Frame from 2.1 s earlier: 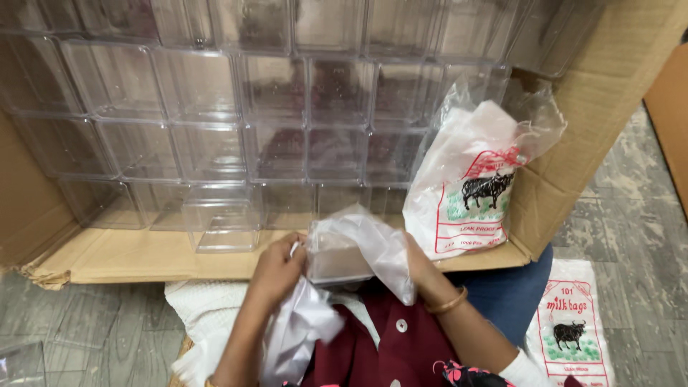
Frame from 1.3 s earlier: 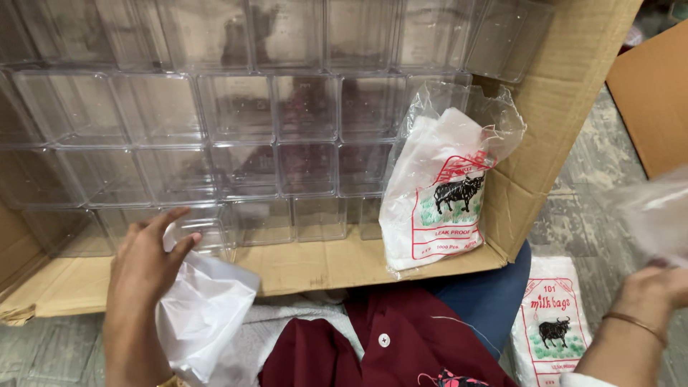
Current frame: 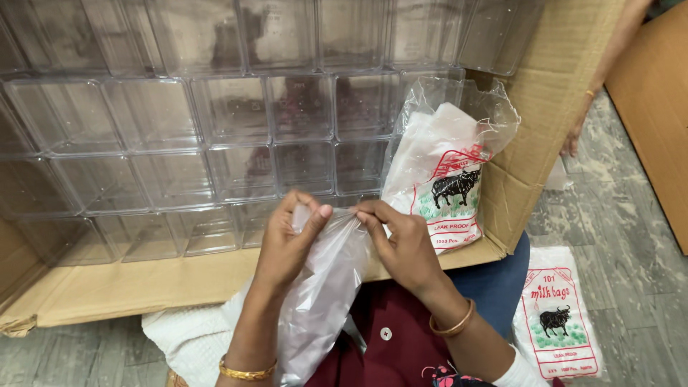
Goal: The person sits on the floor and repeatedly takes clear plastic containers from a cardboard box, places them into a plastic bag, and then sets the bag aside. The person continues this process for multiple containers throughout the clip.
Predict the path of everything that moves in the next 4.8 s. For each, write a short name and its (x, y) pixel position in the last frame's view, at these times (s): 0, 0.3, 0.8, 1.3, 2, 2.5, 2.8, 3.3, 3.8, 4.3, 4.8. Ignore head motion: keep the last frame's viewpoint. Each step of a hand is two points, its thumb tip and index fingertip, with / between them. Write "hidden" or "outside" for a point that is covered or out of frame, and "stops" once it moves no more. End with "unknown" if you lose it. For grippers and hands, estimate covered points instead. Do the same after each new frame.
printed packet of milk bags: (446, 174) (446, 174) (446, 174) (446, 174) (447, 184) (113, 238) (110, 246) (63, 215) stops
clear plastic container: hidden (329, 215) (336, 228) (328, 211) (619, 205) hidden hidden hidden hidden hidden hidden
thin clear plastic bag: (328, 274) (326, 294) (333, 282) (335, 258) (624, 203) hidden hidden hidden hidden hidden hidden
bunch of thin plastic bags: (301, 322) (294, 342) (296, 325) (252, 298) (328, 295) (61, 321) (64, 221) (178, 155) (191, 151) (209, 157) (233, 147)
clear plastic container: hidden hidden hidden hidden hidden (500, 34) (494, 36) (489, 31) (480, 26) (488, 26) (494, 24)
left hand: (328, 212)/(324, 220) (300, 226)/(300, 239) (303, 211)/(305, 200) (295, 174)/(295, 173) (404, 201)/(394, 187) (72, 254)/(71, 243) (38, 54)/(15, 23) outside outside (188, 14)/outside (224, 19)/outside
right hand: (363, 219)/(358, 213) (403, 225)/(396, 243) (372, 203)/(365, 193) (360, 165)/(353, 170) (668, 215)/(650, 203) (663, 74)/(653, 63) (458, 35)/outside (457, 29)/outside (448, 28)/outside (452, 29)/outside (457, 36)/outside

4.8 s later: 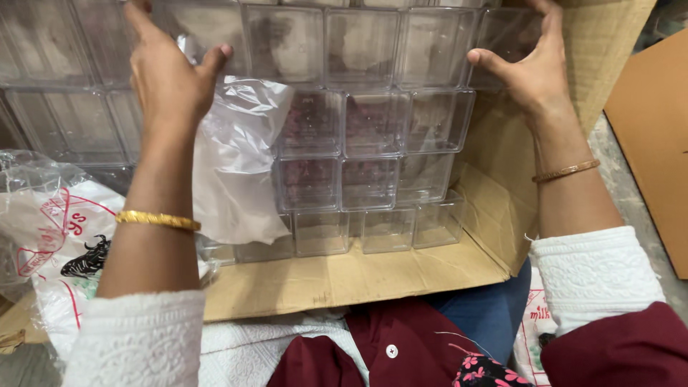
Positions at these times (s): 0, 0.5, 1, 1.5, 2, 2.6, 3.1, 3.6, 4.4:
bunch of thin plastic bags: (239, 161) (202, 156) (185, 156) (275, 311) (274, 327) (283, 351) (293, 347) (304, 355) (322, 340)
clear plastic container: (505, 48) (501, 44) (506, 46) (390, 246) stops
clear plastic container: (204, 41) (199, 33) (191, 31) (293, 240) (288, 257) (326, 290) (351, 283) (357, 295) (443, 251)
clear plastic container: hidden hidden (342, 38) (304, 193) stops
left hand: (236, 33)/outside (214, 22)/outside (171, 23)/(150, 0) (281, 237)/(267, 223) (266, 259)/(254, 249) (318, 294)/(307, 267) (315, 270)/(335, 244) (335, 284)/(339, 258) (353, 267)/(339, 229)
right hand: (468, 58)/outside (468, 56)/outside (477, 65)/outside (426, 224)/(446, 182) (359, 216)/(355, 188) (350, 289)/(353, 238) (372, 308)/(382, 246) (371, 351)/(377, 244) (421, 284)/(474, 217)

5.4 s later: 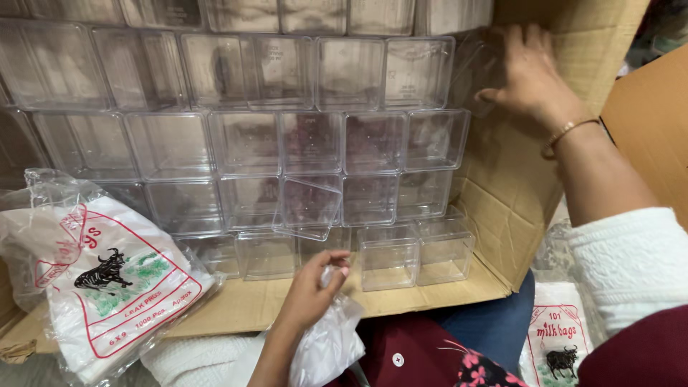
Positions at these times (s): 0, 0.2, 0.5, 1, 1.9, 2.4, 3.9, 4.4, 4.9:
bunch of thin plastic bags: (328, 339) (325, 333) (318, 317) (285, 333) (261, 352) (307, 373) (266, 344) (279, 337) (241, 200)
clear plastic container: (307, 209) (308, 208) (289, 207) (261, 206) (259, 255) (343, 300) (465, 271) (472, 269) (472, 269)
clear plastic container: (478, 67) (482, 76) (450, 122) (331, 256) stops
clear plastic container: hidden hidden hidden hidden hidden (268, 254) (268, 254) (328, 255) (267, 108)
left hand: (345, 270)/(347, 250) (324, 257)/(311, 224) (300, 244)/(269, 209) (264, 259)/(257, 234) (210, 271)/(250, 221) (294, 295)/(322, 267) (256, 267)/(239, 242) (337, 237)/(330, 219) (227, 122)/(205, 100)
right hand: (482, 95)/(505, 28) (485, 92)/(505, 39) (442, 145)/(470, 93) (370, 151)/(370, 133) (293, 187)/(275, 164) (348, 334)/(354, 279) (446, 274)/(505, 229) (339, 301)/(374, 218) (374, 291)/(368, 212)

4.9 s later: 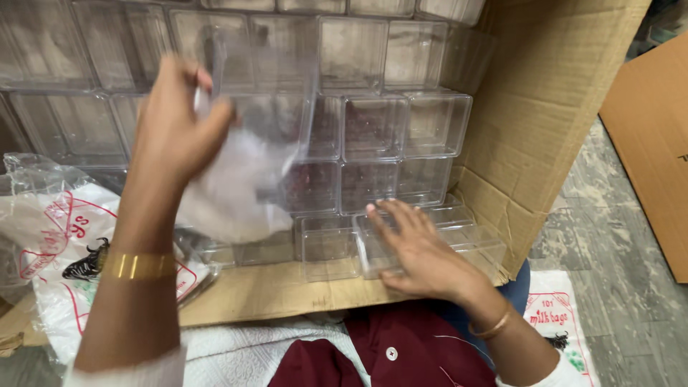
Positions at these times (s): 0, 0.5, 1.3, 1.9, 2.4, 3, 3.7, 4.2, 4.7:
bunch of thin plastic bags: (237, 188) (335, 371) (341, 363) (339, 370) (319, 372) (332, 347) (361, 338) (375, 355) (368, 308)
clear plastic container: (263, 91) (356, 314) (366, 303) (374, 311) (372, 310) (397, 261) (415, 263) stops
left hand: (222, 106)/(198, 83) (313, 302)/(334, 303) (330, 265)/(362, 275) (342, 270)/(373, 299) (338, 270)/(374, 305) (326, 245)/(305, 220) (370, 275)/(372, 258) (388, 297)/(386, 306) (363, 263)/(359, 257)
right hand: (372, 280)/(367, 200) (390, 323)/(380, 239) (373, 369)/(375, 243) (371, 383)/(377, 257) (370, 383)/(382, 248) (375, 290)/(414, 241) (414, 286)/(405, 269) (431, 288)/(417, 284) (449, 277)/(443, 256)

